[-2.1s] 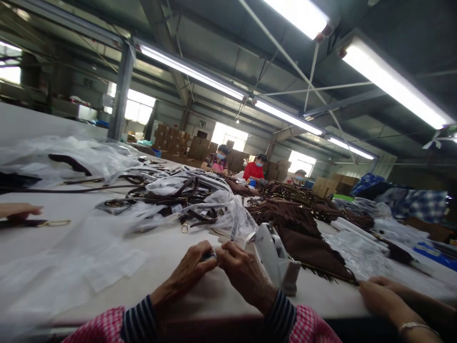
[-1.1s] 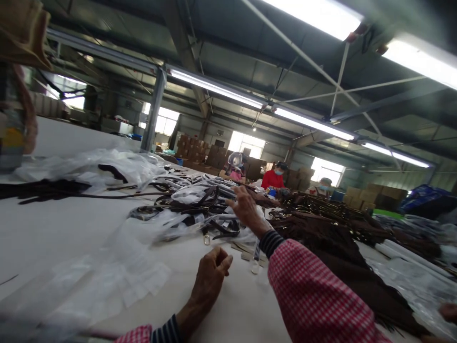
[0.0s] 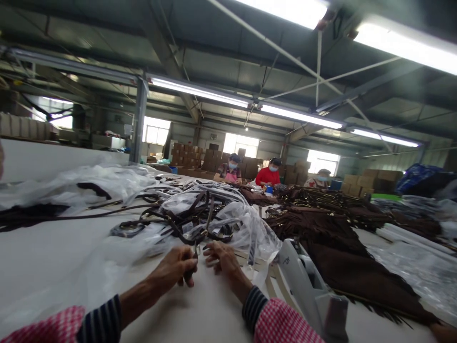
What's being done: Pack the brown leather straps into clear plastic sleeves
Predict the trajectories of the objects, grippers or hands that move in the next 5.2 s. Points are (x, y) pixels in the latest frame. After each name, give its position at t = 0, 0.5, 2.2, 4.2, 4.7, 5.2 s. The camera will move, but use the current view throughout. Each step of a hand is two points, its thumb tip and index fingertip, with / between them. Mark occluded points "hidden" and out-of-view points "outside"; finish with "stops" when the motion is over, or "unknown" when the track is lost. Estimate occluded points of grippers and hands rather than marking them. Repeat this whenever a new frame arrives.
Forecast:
brown leather strap with gold clasp: (194, 244) (189, 288) (195, 245) (140, 263) (133, 269) (133, 269)
left hand: (202, 260)/(195, 266) (201, 338)/(199, 337) unknown
right hand: (212, 239)/(206, 249) (204, 251)/(207, 257) (205, 208)/(209, 207) (156, 246)/(155, 246) outside outside

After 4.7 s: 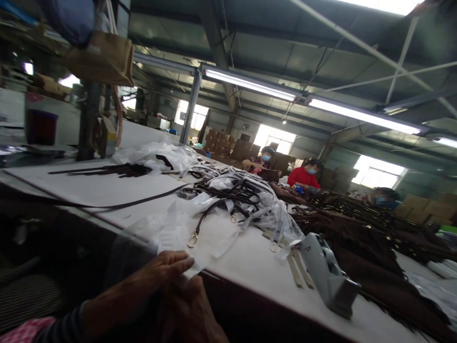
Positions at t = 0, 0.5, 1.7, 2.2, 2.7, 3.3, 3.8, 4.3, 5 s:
brown leather strap with gold clasp: (206, 212) (206, 212) (209, 221) (293, 275) (305, 290) (323, 265) (316, 265) (323, 275) (331, 289)
clear plastic sleeve: (190, 271) (194, 306) hidden (247, 298) (263, 299) (261, 308) (260, 308) (265, 307) (267, 323)
left hand: (202, 261)/(196, 274) (214, 294)/(221, 283) unknown
right hand: (166, 285)/(159, 294) (221, 285)/(211, 273) (208, 212)/(215, 213) (290, 269)/(279, 272) (294, 309)/(280, 311) (328, 239)/(318, 249) (319, 239)/(310, 249) (326, 246)/(313, 257) (333, 268)/(321, 276)

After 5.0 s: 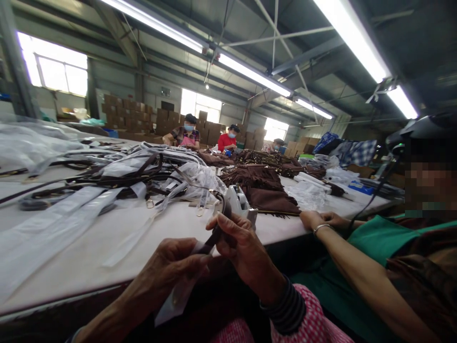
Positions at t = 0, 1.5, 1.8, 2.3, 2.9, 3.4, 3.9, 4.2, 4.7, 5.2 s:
brown leather strap with gold clasp: (216, 234) (192, 234) (199, 231) (194, 234) (207, 232) (198, 233) (195, 230) (193, 229) (201, 234) (198, 238)
clear plastic sleeve: (180, 291) (140, 314) (158, 311) (162, 327) (157, 309) (151, 323) (152, 304) (157, 297) (164, 303) (152, 312)
left hand: (210, 257)/(204, 273) (188, 261)/(188, 267) (197, 281)/(200, 273) (210, 275)/(201, 297) (200, 272)/(189, 296) (193, 267)/(173, 302) (202, 266)/(179, 291) (202, 251)/(187, 269) (199, 258)/(195, 270) (185, 259)/(175, 281)
right hand: (218, 215)/(212, 226) (192, 221)/(194, 222) (197, 220)/(200, 220) (192, 222)/(194, 224) (206, 218)/(209, 225) (198, 220)/(196, 223) (193, 215)/(197, 224) (191, 215)/(193, 223) (199, 220)/(201, 224) (200, 224)/(196, 232)

